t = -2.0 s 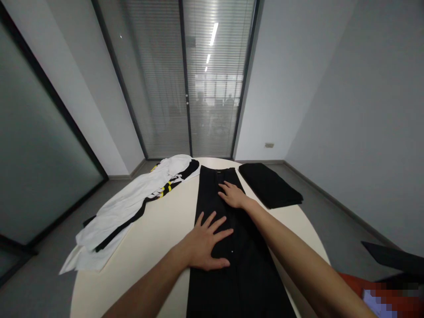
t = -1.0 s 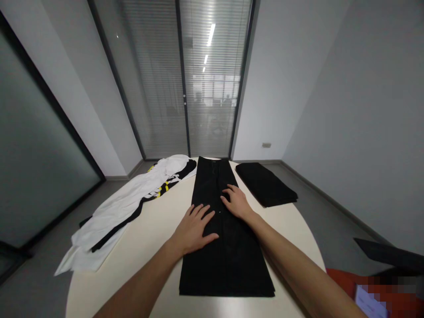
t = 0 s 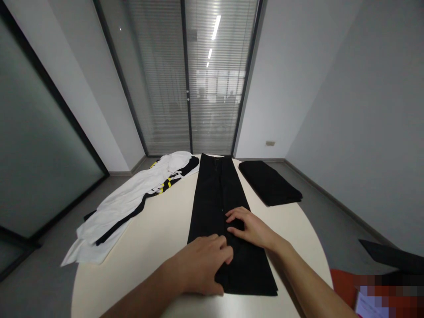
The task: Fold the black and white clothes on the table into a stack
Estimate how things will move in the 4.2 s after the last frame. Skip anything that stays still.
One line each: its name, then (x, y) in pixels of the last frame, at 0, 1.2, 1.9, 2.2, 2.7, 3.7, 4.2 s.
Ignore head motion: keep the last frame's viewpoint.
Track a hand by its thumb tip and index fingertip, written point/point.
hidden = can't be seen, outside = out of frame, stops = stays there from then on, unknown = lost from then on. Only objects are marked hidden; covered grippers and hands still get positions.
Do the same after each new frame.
black trousers: (222, 208) (221, 207) (222, 200) (222, 206) (221, 204) (221, 229) (220, 220)
left hand: (227, 298)/(229, 266) (230, 247)/(225, 238) (213, 226)/(213, 215) (207, 235)/(202, 237) (202, 203)/(200, 194) (193, 226)/(195, 203) (201, 215)/(193, 193)
right hand: (228, 229)/(227, 224) (232, 250)/(230, 244) (231, 211)/(229, 210) (229, 229)/(228, 229) (227, 201)/(224, 201) (224, 224)/(224, 224) (225, 200)/(223, 199)

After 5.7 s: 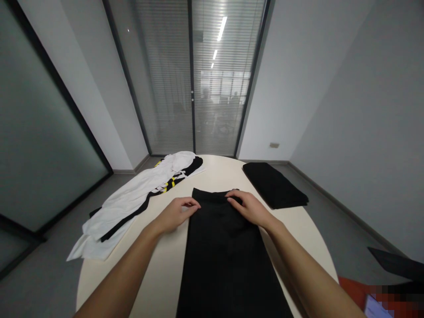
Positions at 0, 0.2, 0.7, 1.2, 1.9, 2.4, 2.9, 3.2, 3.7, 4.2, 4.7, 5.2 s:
black trousers: (227, 252) (227, 252) (226, 254) (227, 254) (227, 251) (227, 251) (228, 251) (228, 250) (229, 248) (225, 229) (225, 221) (225, 233)
left hand: (199, 209)/(201, 211) (198, 215)/(201, 212) (199, 213)/(200, 215) (199, 209)/(200, 202) (193, 202)/(193, 194) (195, 200)/(194, 194) (196, 199)/(196, 197) (195, 199)/(195, 199) (194, 200)/(187, 196) (192, 189)/(190, 185) (192, 192)/(192, 189) (190, 236)/(194, 232)
right hand: (228, 200)/(224, 200) (225, 201)/(221, 201) (227, 202)/(223, 202) (244, 201)/(241, 197) (242, 198)/(240, 196) (240, 200)/(240, 199) (240, 203)/(248, 208) (241, 199)/(244, 199) (245, 200)/(244, 193) (255, 188)/(252, 184) (259, 192)/(256, 189) (265, 232)/(267, 227)

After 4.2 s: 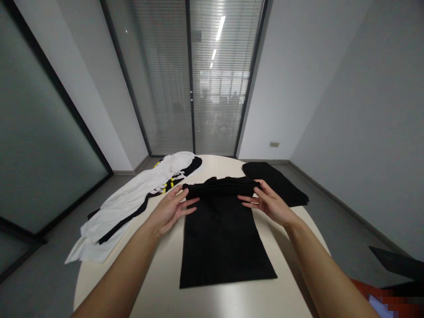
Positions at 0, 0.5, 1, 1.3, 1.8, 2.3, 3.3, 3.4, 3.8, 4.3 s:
black trousers: (224, 230) (224, 221) (223, 234) (223, 234) (223, 235) (222, 230) (217, 229) (218, 227) (226, 214) (226, 214)
left hand: (190, 189)/(188, 185) (190, 192)/(190, 190) (188, 237)/(192, 233) (188, 243)/(194, 236) (193, 207)/(194, 205) (191, 208)/(192, 206) (196, 209)/(201, 205) (194, 212)/(198, 209) (212, 235)/(220, 213) (216, 242)/(221, 211)
right hand: (253, 188)/(251, 184) (257, 192)/(254, 189) (264, 232)/(266, 227) (255, 225)/(248, 221) (244, 216)/(237, 204) (246, 216)/(238, 202) (222, 262)/(203, 226) (229, 246)/(210, 225) (235, 207)/(230, 197) (235, 204)/(242, 207)

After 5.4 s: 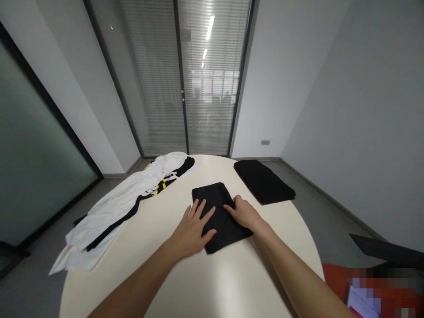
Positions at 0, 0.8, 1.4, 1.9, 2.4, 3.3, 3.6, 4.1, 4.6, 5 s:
black trousers: (219, 216) (254, 179) (260, 178) stops
plain white shirt: (121, 199) (121, 199) (121, 199) (121, 199) (121, 199) (122, 196) (143, 198) (157, 202) (173, 212) (179, 212)
left hand: (214, 231)/(215, 208) (206, 221)/(206, 209) (205, 220)/(206, 208) unknown
right hand: (226, 205)/(232, 204) (252, 168)/(253, 163) (268, 168)/(271, 161) (255, 180)/(254, 169) (252, 173)/(259, 169) (235, 187)/(233, 186) (230, 190)/(228, 189) (221, 197)/(220, 198) (214, 205)/(215, 201) (235, 196)/(236, 197)

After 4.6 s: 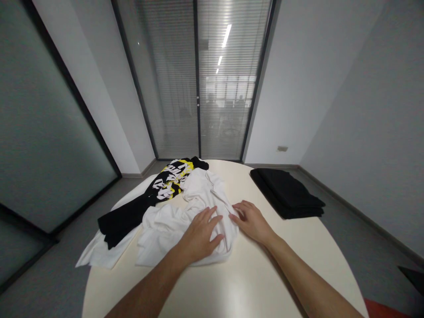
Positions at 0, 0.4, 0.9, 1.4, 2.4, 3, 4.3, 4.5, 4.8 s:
plain white shirt: (190, 221) (196, 221) (202, 232) (204, 241) (206, 251) (206, 253) (201, 253) (200, 251) (203, 246)
left hand: (222, 235)/(225, 219) (223, 232)/(225, 230) (215, 226)/(214, 214) (209, 217)/(209, 209) (213, 238)/(223, 236) (207, 247)/(212, 247) (211, 230)/(208, 198) (205, 221)/(205, 199) (205, 215)/(205, 205)
right hand: (231, 215)/(232, 211) (254, 207)/(255, 209) (243, 207)/(241, 211) (245, 202)/(242, 201) (233, 224)/(226, 213) (239, 221)/(230, 219) (246, 222)/(248, 216) (246, 210)/(247, 210) (251, 200)/(249, 199)

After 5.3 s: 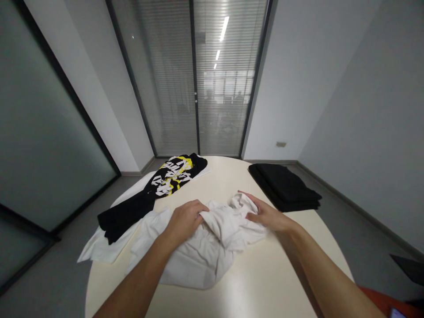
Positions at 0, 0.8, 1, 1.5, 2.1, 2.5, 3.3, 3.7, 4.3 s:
plain white shirt: (201, 239) (197, 230) (195, 228) (197, 225) (202, 213) (205, 205) (208, 208) (208, 201) (213, 200)
left hand: (200, 215)/(209, 213) (201, 224)/(200, 214) (184, 197)/(186, 194) (212, 235)/(220, 233) (194, 201)/(192, 196) (198, 200)/(196, 199) (194, 206)/(193, 206) unknown
right hand: (246, 215)/(239, 192) (243, 213)/(240, 203) (250, 204)/(245, 198) (250, 206)/(246, 198) (256, 195)/(254, 193) (249, 202)/(246, 202) (237, 215)/(234, 208) (250, 194)/(249, 193) (241, 207)/(237, 199)

